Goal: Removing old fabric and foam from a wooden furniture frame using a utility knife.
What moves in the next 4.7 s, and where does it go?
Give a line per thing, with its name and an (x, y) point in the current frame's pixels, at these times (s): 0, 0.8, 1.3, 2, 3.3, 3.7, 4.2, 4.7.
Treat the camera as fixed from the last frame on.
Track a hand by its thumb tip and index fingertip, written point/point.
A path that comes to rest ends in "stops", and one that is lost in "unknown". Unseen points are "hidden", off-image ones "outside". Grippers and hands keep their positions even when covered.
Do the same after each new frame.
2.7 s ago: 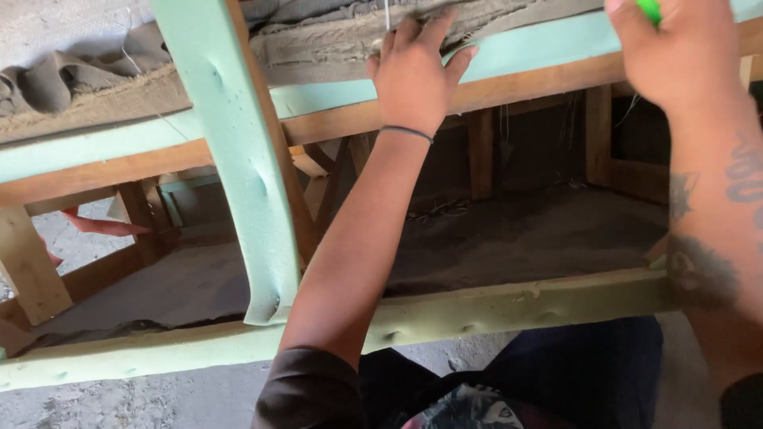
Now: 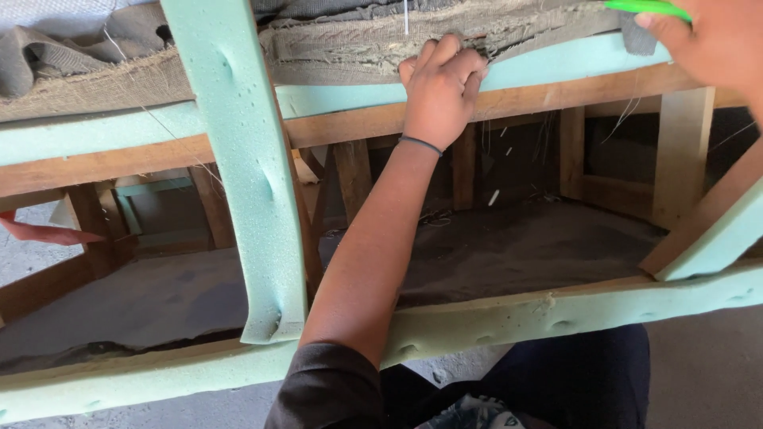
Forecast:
green utility knife: hidden (682, 23) (657, 37) (633, 53) (586, 62) (591, 66) (592, 26) (409, 55)
left hand: (471, 72)/(480, 79) (509, 90)/(513, 68) (403, 114)/(398, 69) (411, 109)/(411, 57) (336, 133)/(324, 79) (339, 81)/(315, 68) (333, 82)/(331, 87) (320, 90)/(326, 98)

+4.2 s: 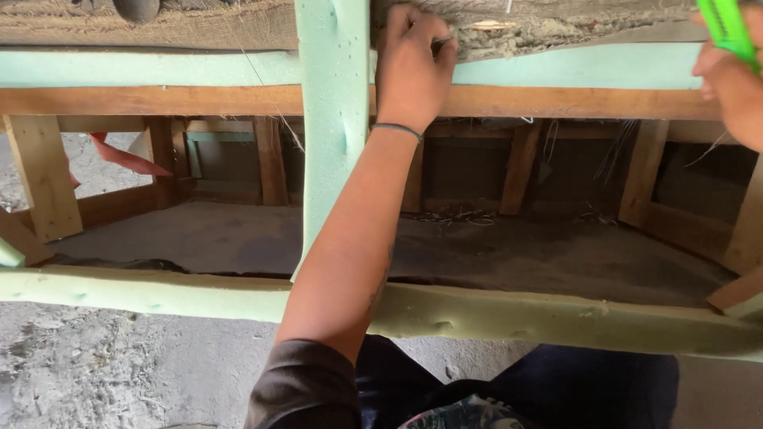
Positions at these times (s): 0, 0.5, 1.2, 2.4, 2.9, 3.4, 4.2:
green utility knife: (727, 26) (536, 22) (555, 13) (445, 14) (438, 25) (429, 21) (414, 14)
left hand: (445, 42)/(443, 47) (430, 49)/(437, 56) (420, 63)/(436, 67) (423, 50)/(435, 77) (422, 52)/(435, 79) outside/(436, 11) outside
right hand: (702, 64)/(687, 35) (535, 36)/(548, 38) (550, 33)/(562, 27) (461, 32)/(481, 20) (461, 35)/(474, 25) (463, 20)/outside (438, 29)/(457, 12)

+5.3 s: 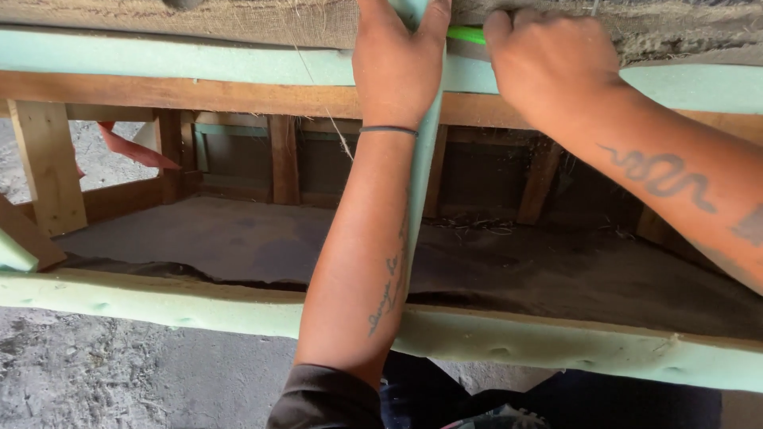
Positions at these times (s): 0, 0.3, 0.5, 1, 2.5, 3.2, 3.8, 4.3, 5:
green utility knife: (467, 35) (512, 33) (547, 46) (665, 81) (675, 98) (666, 105) (656, 96) (633, 118) (638, 110)
left hand: outside outside outside (497, 87)/(521, 34) (473, 38)/(466, 52) (448, 56)/(467, 78) (481, 55)/(492, 111) (498, 76)/(494, 120) (494, 61)/(483, 106)
right hand: (532, 52)/(524, 42) (584, 63)/(564, 23) (629, 78)/(595, 27) (662, 100)/(693, 127) (681, 119)/(694, 147) (673, 125)/(681, 149) (672, 133)/(666, 123) (660, 151)/(643, 145) (654, 135)/(637, 121)

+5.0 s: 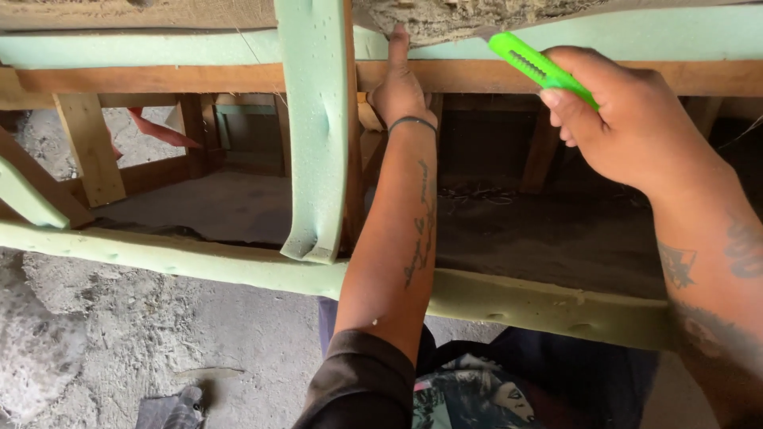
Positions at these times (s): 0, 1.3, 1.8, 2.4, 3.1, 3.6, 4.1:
green utility knife: (539, 68) (423, 17) (425, 23) (423, 18) (457, 17) (437, 28) (432, 29)
left hand: (400, 28)/(403, 74) (396, 34)/(392, 79) (401, 43)/(387, 80) (398, 38)/(380, 86) (370, 13)/(393, 67) (372, 34)/(380, 81) (369, 34)/(385, 77)
right hand: (552, 93)/(543, 79) (450, 39)/(455, 22) (448, 41)/(453, 28) (452, 36)/(457, 24) (471, 36)/(478, 41) (459, 43)/(462, 33) (457, 44)/(454, 27)

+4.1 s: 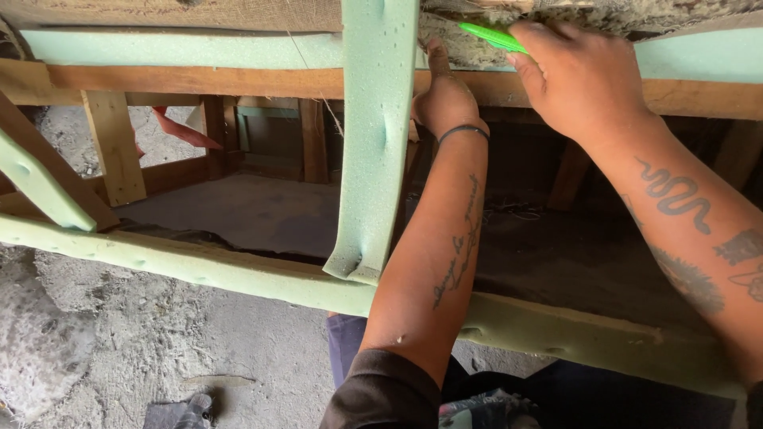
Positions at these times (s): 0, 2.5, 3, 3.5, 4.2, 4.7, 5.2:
green utility knife: (495, 38) (521, 19) (469, 21) (466, 21) (495, 25) (470, 28) (498, 30)
left hand: (434, 41)/(435, 86) (435, 44)/(448, 98) (438, 41)/(453, 94) (438, 41)/(456, 90) (438, 42)/(452, 100) stops
right hand: (520, 55)/(519, 37) (538, 40)/(590, 33) (493, 32)/(526, 27) (490, 34)/(523, 29) (527, 46)/(549, 17) (495, 40)/(523, 28) unknown

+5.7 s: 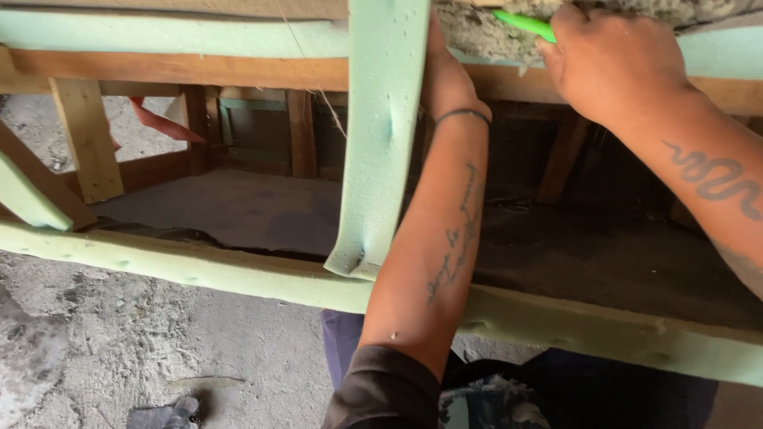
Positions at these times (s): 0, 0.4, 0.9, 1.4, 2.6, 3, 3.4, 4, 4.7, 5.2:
green utility knife: (526, 25) (522, 22) (512, 18) (503, 14) outside outside outside outside hidden hidden
left hand: (425, 17)/(420, 34) (435, 19)/(458, 64) (436, 21)/(454, 80) (439, 28)/(452, 88) (661, 61)/outside (586, 121)/(608, 37) (683, 61)/outside (687, 69)/(741, 29) (718, 67)/(742, 22) outside

